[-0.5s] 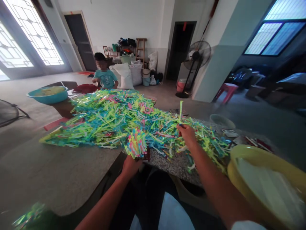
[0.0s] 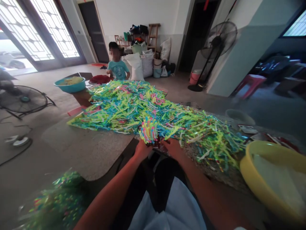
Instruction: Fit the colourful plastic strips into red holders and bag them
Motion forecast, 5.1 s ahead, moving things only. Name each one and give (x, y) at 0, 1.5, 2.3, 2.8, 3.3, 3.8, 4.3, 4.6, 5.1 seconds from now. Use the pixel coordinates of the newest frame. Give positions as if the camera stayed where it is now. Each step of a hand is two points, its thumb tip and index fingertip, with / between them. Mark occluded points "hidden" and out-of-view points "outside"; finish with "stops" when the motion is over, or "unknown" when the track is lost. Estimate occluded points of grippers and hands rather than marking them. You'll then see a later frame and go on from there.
pink plastic strip: hidden hidden hidden hidden hidden (183, 122) (185, 114) (171, 126) (158, 130)
left hand: (151, 146)/(151, 137) (151, 146)/(150, 138) (147, 146)/(146, 139) (147, 146)/(146, 140) (147, 146)/(147, 141) (147, 146)/(147, 140) (147, 148)/(147, 141) stops
right hand: (162, 141)/(162, 145) (155, 146)/(155, 142) (177, 136)/(178, 138) (179, 134)/(180, 135) (179, 135)/(178, 135) (189, 126)/(189, 128) (187, 126)/(187, 128) (164, 136)/(163, 138) (160, 139)/(161, 139)

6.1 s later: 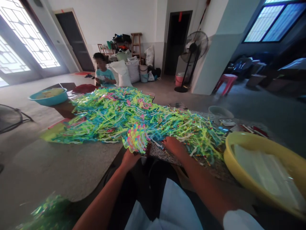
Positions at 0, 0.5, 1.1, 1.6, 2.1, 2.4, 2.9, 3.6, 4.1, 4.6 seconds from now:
blue plastic strip: (156, 144) (155, 143) (158, 134) hidden hidden hidden hidden hidden hidden hidden
blue plastic strip: hidden hidden hidden hidden hidden hidden hidden hidden (166, 134) (149, 135)
right hand: (164, 141)/(166, 143) (160, 138)/(162, 141) (155, 142)/(155, 145) (150, 144)/(153, 143) (151, 146)/(151, 145) (149, 144)/(150, 145) (150, 147)/(149, 146) (165, 151)/(167, 153) (156, 144)/(157, 145) (151, 147)/(153, 147)

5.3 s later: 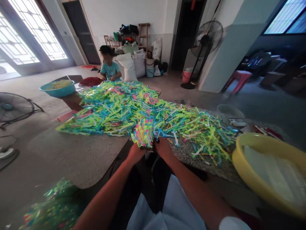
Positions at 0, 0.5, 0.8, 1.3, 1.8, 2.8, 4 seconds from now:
right hand: (155, 142)/(156, 143) (155, 143)/(156, 142) (155, 141)/(157, 141) (155, 142)/(156, 142) (164, 133)/(164, 135) (170, 121)/(169, 120) (166, 116)/(166, 117)

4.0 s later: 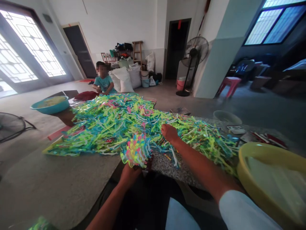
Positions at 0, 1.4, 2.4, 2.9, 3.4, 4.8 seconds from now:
right hand: (162, 129)/(162, 130) (163, 138)/(161, 138) (155, 160)/(154, 158) (153, 163)/(152, 158) (153, 161)/(153, 157) (175, 148)/(178, 148)

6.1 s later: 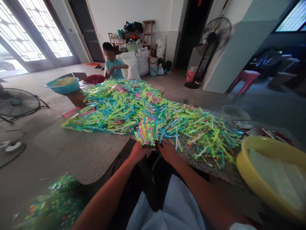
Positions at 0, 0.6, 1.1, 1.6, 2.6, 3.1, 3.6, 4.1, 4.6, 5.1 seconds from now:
red holder with colourful plastic strips: (147, 133) (147, 132) (147, 132) (146, 133) (147, 132) (148, 133) (149, 133) (148, 132) (144, 134) (108, 140)
green plastic strip: hidden hidden hidden (217, 134) (179, 140) (168, 142) (162, 139) hidden hidden hidden
left hand: (148, 148)/(149, 140) (148, 148)/(149, 139) (148, 147)/(148, 140) (147, 146)/(146, 140) (148, 147)/(148, 141) (148, 147)/(149, 140) (149, 147)/(148, 140) (148, 147)/(148, 139) (147, 150)/(149, 148) (120, 157)/(120, 155)
right hand: (159, 146)/(160, 145) (158, 146)/(160, 146) (159, 146)/(159, 145) (214, 143)/(212, 144) (166, 147)/(164, 148) (158, 148)/(157, 150) (157, 146)/(159, 146) (157, 148)/(158, 145) (152, 154)/(152, 146) (127, 159)/(126, 157)

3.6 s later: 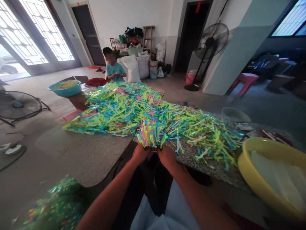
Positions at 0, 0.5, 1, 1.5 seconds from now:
red holder with colourful plastic strips: (150, 135) (149, 134) (145, 136) (110, 142)
left hand: (150, 149)/(149, 142) (149, 149)/(149, 141) (148, 152)/(150, 150) (121, 159)/(122, 157)
right hand: (158, 148)/(160, 148) (159, 150)/(159, 147) (153, 156)/(153, 148) (129, 161)/(127, 159)

